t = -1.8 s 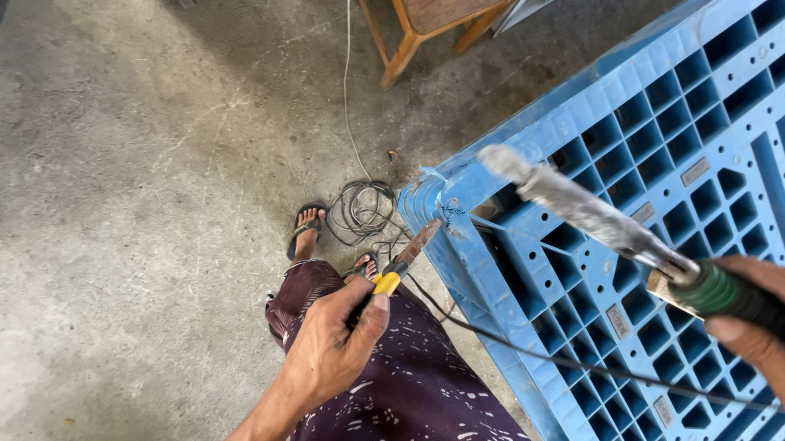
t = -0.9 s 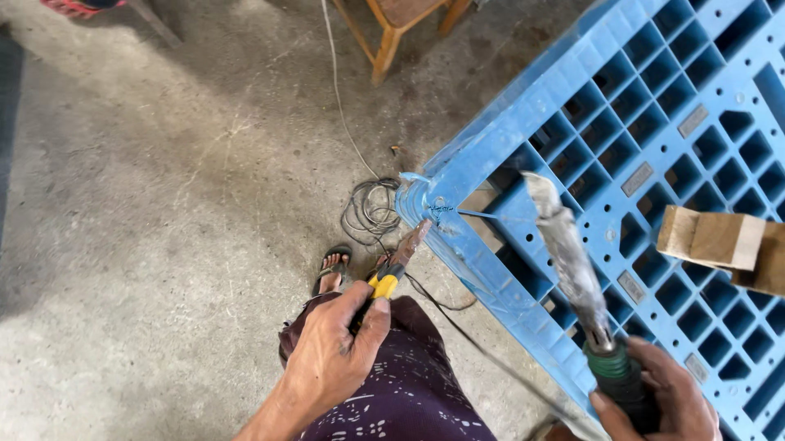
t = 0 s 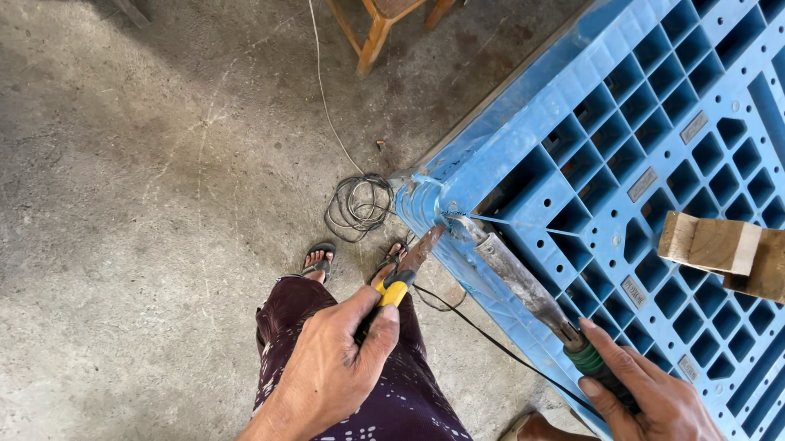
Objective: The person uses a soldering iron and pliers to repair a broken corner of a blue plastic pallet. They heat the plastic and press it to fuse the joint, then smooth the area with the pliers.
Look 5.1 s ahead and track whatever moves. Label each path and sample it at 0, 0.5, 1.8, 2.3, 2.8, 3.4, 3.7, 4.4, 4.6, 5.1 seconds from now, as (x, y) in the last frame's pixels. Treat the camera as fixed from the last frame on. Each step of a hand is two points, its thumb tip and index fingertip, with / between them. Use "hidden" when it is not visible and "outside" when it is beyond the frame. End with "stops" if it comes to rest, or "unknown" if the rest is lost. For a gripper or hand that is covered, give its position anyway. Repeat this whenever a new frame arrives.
green-handled soldering iron: (554, 318) (570, 321) (588, 328) (577, 324) (574, 325) (566, 324) (568, 326) (559, 330) (564, 326) (558, 330)
right hand: (583, 386)/(584, 327) (606, 390)/(613, 336) (629, 394)/(645, 337) (626, 396)/(628, 338) (622, 402)/(624, 343) (607, 393)/(615, 339) (608, 393)/(613, 341) (600, 404)/(601, 347) (600, 399)/(610, 342) (591, 415)/(607, 348)

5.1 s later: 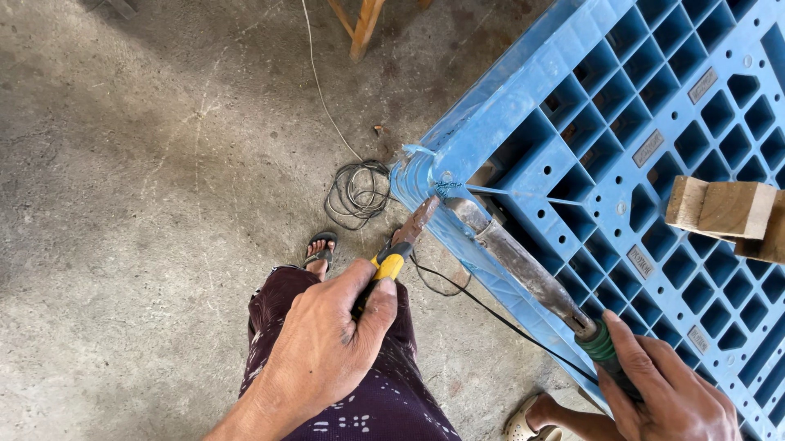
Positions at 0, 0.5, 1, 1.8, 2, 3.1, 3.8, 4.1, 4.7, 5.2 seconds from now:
green-handled soldering iron: (563, 305) (561, 307) (564, 316) (557, 320) (555, 321) (551, 314) (560, 314) stops
right hand: (599, 390)/(614, 322) (603, 382)/(608, 323) (582, 394)/(606, 332) (588, 397)/(608, 337) (585, 396)/(604, 337) (570, 396)/(593, 334) (591, 392)/(607, 326) (573, 394)/(605, 326) (552, 408)/(598, 322) (561, 396)/(604, 324)

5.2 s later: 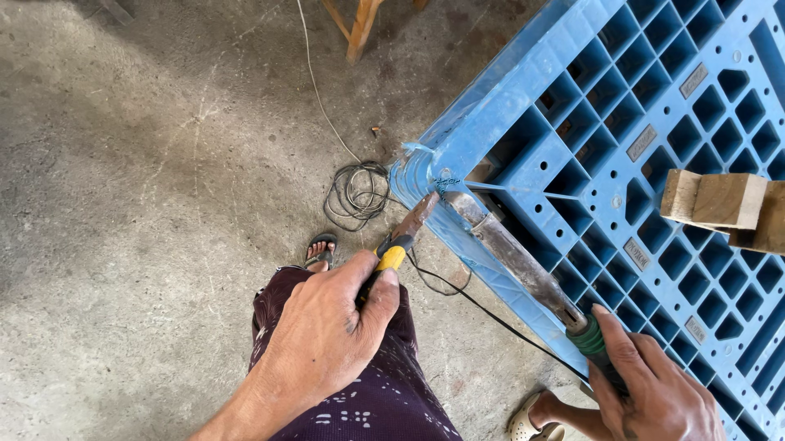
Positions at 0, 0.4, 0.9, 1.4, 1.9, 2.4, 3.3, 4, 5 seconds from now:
green-handled soldering iron: (558, 301) (553, 311) (549, 313) (548, 315) (546, 319) (547, 319) (558, 317) (551, 319) (551, 313)
right hand: (562, 387)/(604, 315) (565, 380)/(589, 323) (563, 381)/(591, 330) (567, 397)/(589, 336) (565, 380)/(588, 334) (569, 388)/(592, 337) (571, 386)/(591, 332) (571, 383)/(595, 335) (554, 403)/(596, 331)

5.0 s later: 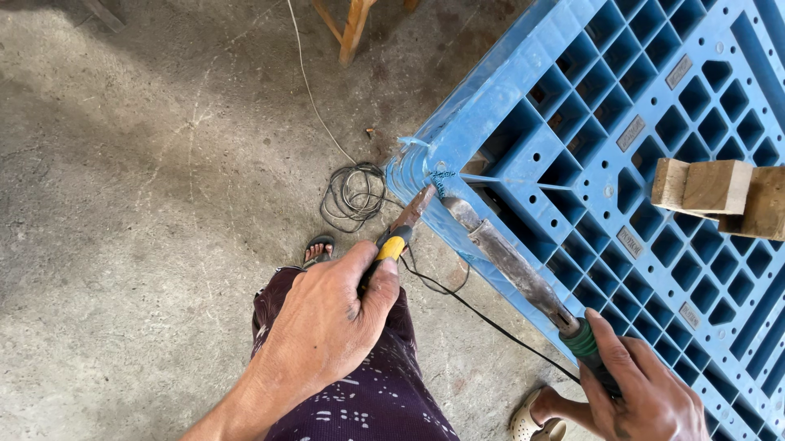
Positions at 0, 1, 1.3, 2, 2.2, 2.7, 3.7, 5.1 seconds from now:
green-handled soldering iron: (549, 304) (542, 282) (558, 281) (553, 276) (556, 275) (564, 270) (557, 283) (538, 306)
right hand: (555, 391)/(593, 320) (545, 367)/(579, 287) (581, 352)/(600, 291) (590, 344)/(595, 285) (600, 348)/(598, 283) (592, 334)/(609, 280) (586, 345)/(600, 292) (491, 360)/(508, 333)

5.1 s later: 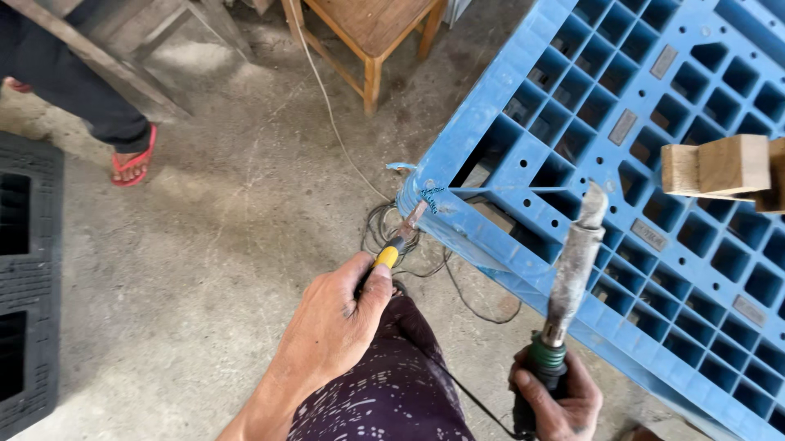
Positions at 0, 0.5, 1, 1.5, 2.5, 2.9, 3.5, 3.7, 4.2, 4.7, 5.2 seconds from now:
yellow-handled pliers: (394, 246) (384, 254) (324, 193) (337, 151) (343, 148) (345, 150) (346, 153) (346, 154) (352, 154) (352, 152) (355, 145)
green-handled soldering iron: (561, 312) (570, 308) (568, 310) (472, 338) (427, 368) (424, 366) (415, 352) (416, 352) (415, 350) (411, 338) (422, 354)
left hand: (388, 270)/(378, 290) (374, 286)/(372, 308) (296, 198)/(308, 219) (307, 139)/(291, 152) (315, 133)/(304, 154) (318, 140)/(299, 152) (318, 145)/(299, 153) (322, 147)/(297, 153) (323, 144)/(295, 156) (323, 144)/(292, 151) (329, 138)/(299, 145)
right hand: (518, 372)/(535, 343) (534, 369)/(547, 343) (511, 355)/(532, 334) (394, 347)/(430, 340) (350, 362)/(385, 366) (352, 360)/(388, 364) (345, 352)/(382, 353) (346, 352)/(380, 354) (351, 354)/(390, 358) (347, 349)/(388, 350) (385, 413)/(444, 387)

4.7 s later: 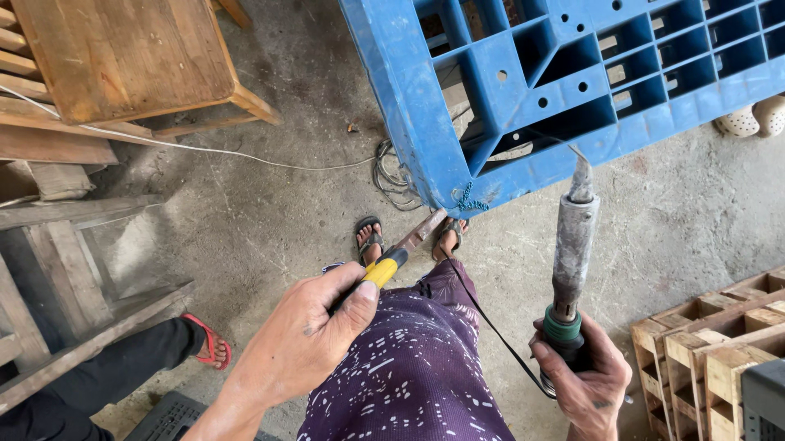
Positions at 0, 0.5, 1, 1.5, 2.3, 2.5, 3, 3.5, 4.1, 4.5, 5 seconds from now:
green-handled soldering iron: (567, 284) (598, 296) (607, 278) (604, 277) (617, 280) (614, 279) (623, 280) stops
left hand: (375, 290)/(357, 314) (376, 286)/(359, 308) (377, 284)/(359, 299) (379, 287)/(362, 305) (380, 287)/(365, 306) (379, 287)/(365, 306) (379, 287)/(366, 306) (381, 287)/(365, 304) stops
right hand: (538, 345)/(561, 310) (628, 366)/(649, 306) (657, 333)/(662, 269) (655, 340)/(659, 273) (684, 351)/(680, 275) (680, 347)/(678, 275) (691, 345)/(683, 276) (698, 345)/(689, 275) (693, 349)/(685, 277) (701, 355)/(685, 278) (689, 339)/(682, 272)

